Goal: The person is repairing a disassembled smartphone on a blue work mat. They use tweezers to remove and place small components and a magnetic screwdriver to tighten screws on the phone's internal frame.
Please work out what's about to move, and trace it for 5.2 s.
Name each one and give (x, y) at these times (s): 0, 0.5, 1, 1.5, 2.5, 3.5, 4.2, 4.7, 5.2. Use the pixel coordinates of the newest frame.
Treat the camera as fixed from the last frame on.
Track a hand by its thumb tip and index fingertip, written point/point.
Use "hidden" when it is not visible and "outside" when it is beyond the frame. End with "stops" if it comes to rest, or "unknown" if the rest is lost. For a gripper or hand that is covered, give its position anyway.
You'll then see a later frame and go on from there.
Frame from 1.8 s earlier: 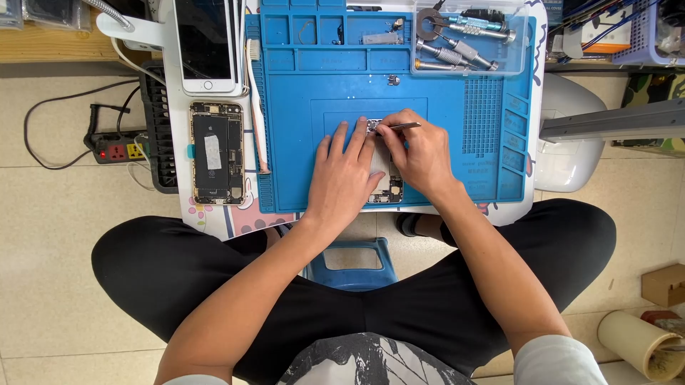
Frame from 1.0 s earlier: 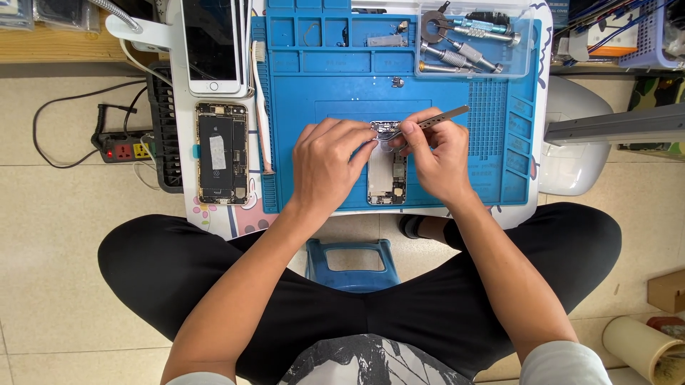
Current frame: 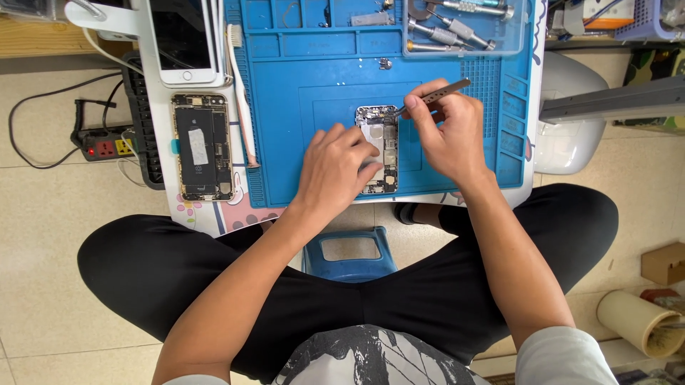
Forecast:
open silver phone frame without battery: (378, 150) (379, 149) (379, 151) (377, 150) (376, 150) (375, 150) (364, 142) (356, 138) (355, 128)
curved metal tweezers: (431, 97) (433, 110) (420, 154) (396, 171) (386, 167) (381, 170) (452, 123) (424, 117) (396, 137)
left hand: (375, 166)/(374, 157) (376, 176)/(378, 160) (372, 172)/(378, 156) (373, 172)/(378, 155) (371, 173)/(376, 154) (366, 163)/(373, 150) (354, 157)/(350, 163) (358, 150)/(360, 156) (362, 147)/(362, 117)
right hand: (408, 94)/(405, 104) (412, 109)/(408, 118) (402, 162)/(403, 160) (389, 172)/(398, 177) (387, 168)/(396, 177) (384, 172)/(392, 179) (426, 123)/(421, 126) (428, 125)/(418, 121) (396, 140)/(395, 129)

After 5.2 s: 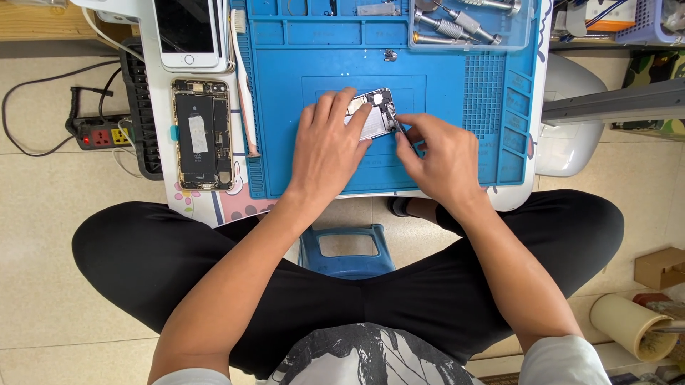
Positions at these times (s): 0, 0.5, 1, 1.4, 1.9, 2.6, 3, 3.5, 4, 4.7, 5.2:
open silver phone frame without battery: (359, 118) (358, 118) (357, 117) (358, 117) (357, 118) (357, 118) (358, 117) (359, 117) (360, 117) (350, 121) (352, 140)
curved metal tweezers: (400, 128) (392, 125) (390, 125) (391, 124) (390, 124) (390, 123) (388, 124) (385, 132) (386, 135) (388, 91) (402, 100)
left hand: (365, 139)/(366, 108) (365, 139)/(364, 108) (365, 140)/(365, 108) (365, 141)/(365, 109) (365, 141)/(366, 110) (365, 140)/(366, 110) (365, 140)/(365, 110) (365, 132)/(362, 110) (365, 117)/(364, 121) (333, 81)/(336, 78) (332, 81)/(334, 81)
right hand: (400, 132)/(400, 120) (394, 128)/(390, 125) (393, 128)/(391, 126) (393, 125)/(389, 123) (394, 127)/(389, 123) (394, 127)/(390, 123) (393, 128)/(388, 125) (393, 135)/(385, 133) (393, 140)/(384, 135) (367, 116)/(367, 98) (385, 137)/(390, 125)

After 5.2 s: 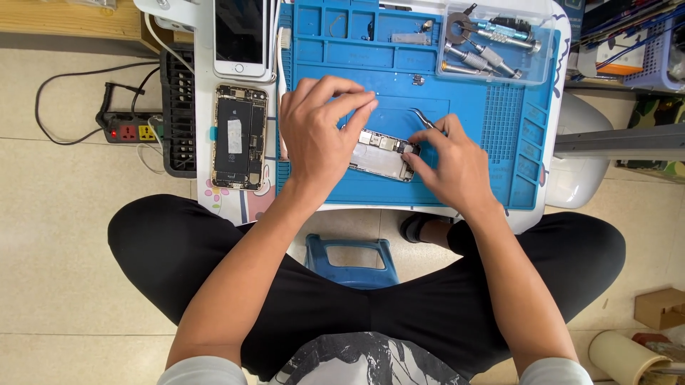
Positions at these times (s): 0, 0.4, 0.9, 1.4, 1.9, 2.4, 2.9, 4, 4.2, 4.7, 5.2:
open silver phone frame without battery: (377, 154) (374, 154) (379, 148) (386, 147) (406, 144) (411, 151) (401, 157) (407, 154) stops
curved metal tweezers: (427, 122) (418, 117) (426, 110) (426, 112) (446, 113) (450, 131) hidden (504, 130) (498, 133) (476, 151) (475, 159)
left hand: (371, 99)/(373, 99) (377, 103)/(375, 106) (338, 130)/(341, 132) (352, 131)/(354, 130) (375, 141)/(377, 135) (399, 149)/(399, 148) (414, 143)/(413, 135) (409, 127)/(414, 120) (411, 131)/(415, 123) stops
right hand: (408, 154)/(414, 143) (395, 153)/(408, 144) (401, 146)/(417, 134) (409, 143)/(418, 134) (429, 143)/(440, 134) (433, 161)/(444, 157) (418, 179)/(423, 172) (496, 123)/(471, 116) (469, 126)/(469, 124) (439, 142)/(444, 142) (437, 144)/(438, 146)

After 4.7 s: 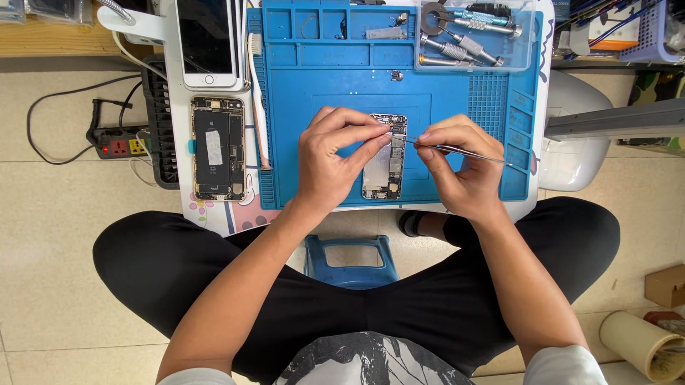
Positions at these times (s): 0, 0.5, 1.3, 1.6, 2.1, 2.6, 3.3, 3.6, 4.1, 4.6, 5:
curved metal tweezers: (454, 150) (456, 160) (436, 165) (439, 161) (413, 111) (353, 103) (354, 104) (367, 106) (435, 135) stops
left hand: (387, 136)/(389, 128) (386, 136)/(392, 130) (389, 139)/(392, 133) (388, 140)/(394, 130) (372, 168)/(371, 144) (373, 171)/(368, 149) (372, 170)/(368, 151) (372, 171)/(370, 148) (383, 175)/(374, 140) (389, 172)/(377, 129) (392, 172)/(376, 123)
right hand: (416, 143)/(420, 142) (414, 145)/(413, 147) (410, 149)/(405, 154) (409, 145)/(406, 151) (403, 100)/(398, 97) (362, 98)/(357, 96) (361, 98)/(357, 94) (366, 98)/(364, 92) (448, 141)/(437, 126) (465, 92)/(459, 78) (477, 50)/(481, 39)

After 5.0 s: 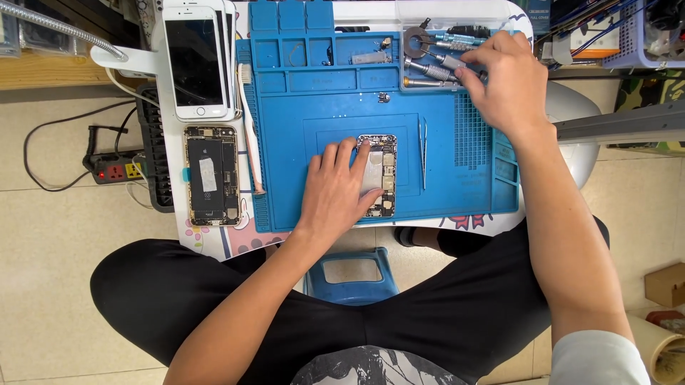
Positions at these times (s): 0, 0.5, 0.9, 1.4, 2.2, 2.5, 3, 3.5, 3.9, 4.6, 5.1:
silver precision screwdriver: (454, 64) (423, 115) (406, 115) (383, 129) (381, 131) (378, 134) (377, 138) (369, 134) hidden hidden hidden
right hand: (460, 70)/(463, 59) (418, 119)/(419, 112) (392, 124)/(395, 114) (374, 137)/(374, 125) (373, 138)/(372, 126) (372, 140)/(371, 129) (365, 136)/(365, 122) (363, 132)/(359, 125) (354, 134)/(365, 135) (369, 132)/(367, 124) (374, 126)/(367, 121)

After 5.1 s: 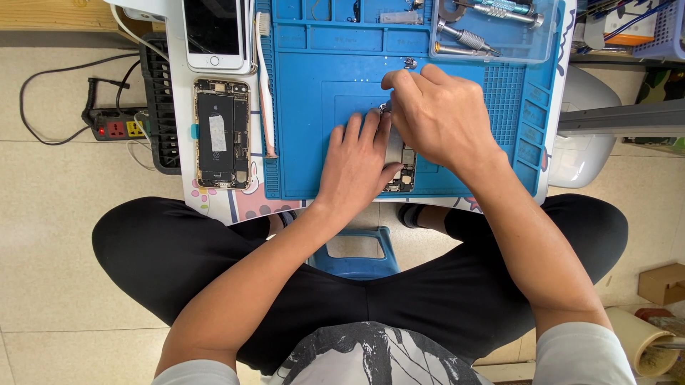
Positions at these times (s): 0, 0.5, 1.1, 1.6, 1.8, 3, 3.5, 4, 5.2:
curved metal tweezers: hidden hidden hidden (449, 133) (449, 133) (449, 133) (449, 133) (453, 127) (438, 102)
silver precision screwdriver: hidden (408, 107) (413, 99) (445, 87) (451, 85) (493, 27) (486, 28) (492, 32) (492, 32)
left hand: (401, 164)/(384, 113) (403, 164)/(383, 113) (403, 164)/(385, 115) (392, 136)/(384, 114) (384, 127)/(379, 109) (387, 147)/(380, 114) stops
right hand: (402, 91)/(395, 85) (400, 91)/(400, 88) (409, 98)/(410, 89) (441, 88)/(450, 74) (443, 87)/(453, 70) (492, 32)/(493, 19) (502, 31)/(494, 24) (446, 123)/(442, 112) (412, 101)/(414, 103)

